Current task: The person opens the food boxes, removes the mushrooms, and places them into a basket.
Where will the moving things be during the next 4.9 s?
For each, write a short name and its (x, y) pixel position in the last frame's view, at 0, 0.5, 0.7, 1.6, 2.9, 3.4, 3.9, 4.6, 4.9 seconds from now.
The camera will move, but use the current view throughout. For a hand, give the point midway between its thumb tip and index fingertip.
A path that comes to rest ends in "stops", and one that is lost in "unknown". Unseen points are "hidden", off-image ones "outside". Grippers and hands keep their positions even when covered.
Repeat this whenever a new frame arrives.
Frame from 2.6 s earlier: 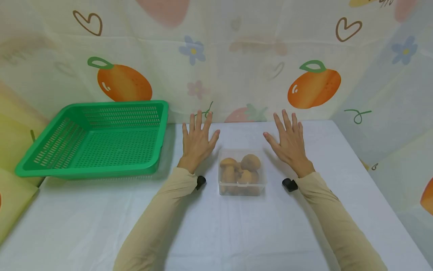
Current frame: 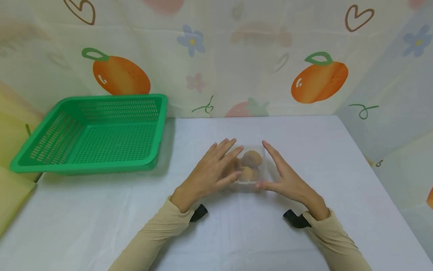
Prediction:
left hand: (237, 160) (243, 176) (243, 179) (242, 177) (241, 176) stops

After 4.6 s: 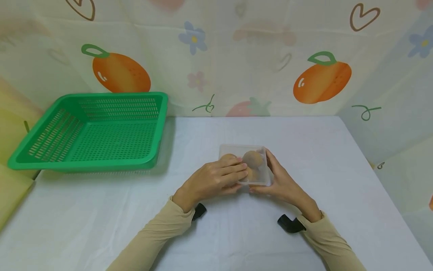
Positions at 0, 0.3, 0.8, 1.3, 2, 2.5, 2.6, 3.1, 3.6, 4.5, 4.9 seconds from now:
clear hinged food box lid: (245, 164) (245, 164) (244, 164) (246, 155) (246, 146) (246, 145) (246, 145) (245, 131) stops
thick-stemmed yellow mushroom: (229, 157) (229, 157) (229, 157) (229, 157) (229, 157) (229, 157) (229, 157) (229, 157) (231, 169) (225, 164) (224, 165)
left hand: (239, 177) (239, 177) (240, 177) (234, 167) (217, 145) (216, 144) (215, 144) (222, 151) (228, 162) (222, 158) (219, 162)

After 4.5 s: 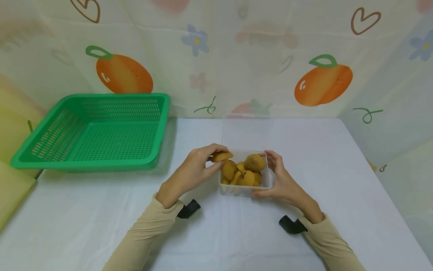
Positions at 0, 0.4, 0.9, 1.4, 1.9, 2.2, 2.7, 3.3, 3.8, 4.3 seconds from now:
thick-stemmed yellow mushroom: (226, 165) (225, 166) (226, 166) (225, 165) (218, 166) (213, 162) (186, 147) (150, 134) (139, 134) (134, 138)
left hand: (223, 159) (220, 163) (219, 162) (214, 163) (210, 168) (204, 165) (178, 150) (144, 138) (133, 137) (128, 140)

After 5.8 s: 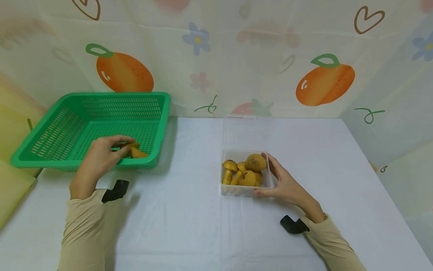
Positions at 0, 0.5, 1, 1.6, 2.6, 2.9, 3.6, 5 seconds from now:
left hand: (131, 145) (131, 145) (145, 139) (181, 146) (236, 159) (248, 162) (258, 163) (243, 165)

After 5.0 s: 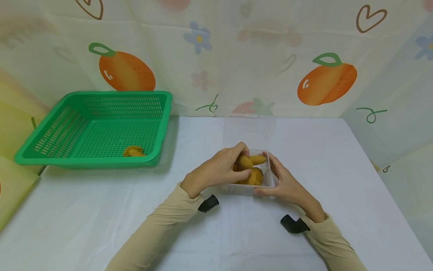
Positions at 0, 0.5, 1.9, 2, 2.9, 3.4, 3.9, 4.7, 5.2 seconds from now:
yellow mushroom with brownish cap: (250, 161) (247, 162) (185, 139) (180, 137) (145, 127) (140, 130) (142, 138) stops
left hand: (244, 164) (242, 165) (179, 142) (174, 139) (140, 128) (134, 131) (141, 138) stops

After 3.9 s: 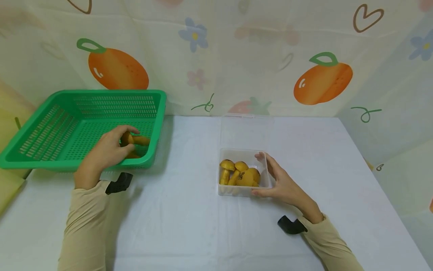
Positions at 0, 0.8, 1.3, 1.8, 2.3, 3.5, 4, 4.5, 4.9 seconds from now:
yellow mushroom with brownish cap: (135, 140) (137, 139) (136, 143) (149, 124) stops
left hand: (134, 138) (135, 137) (136, 137) (135, 134) (146, 133) (189, 149) (209, 161) (231, 170) (240, 176)

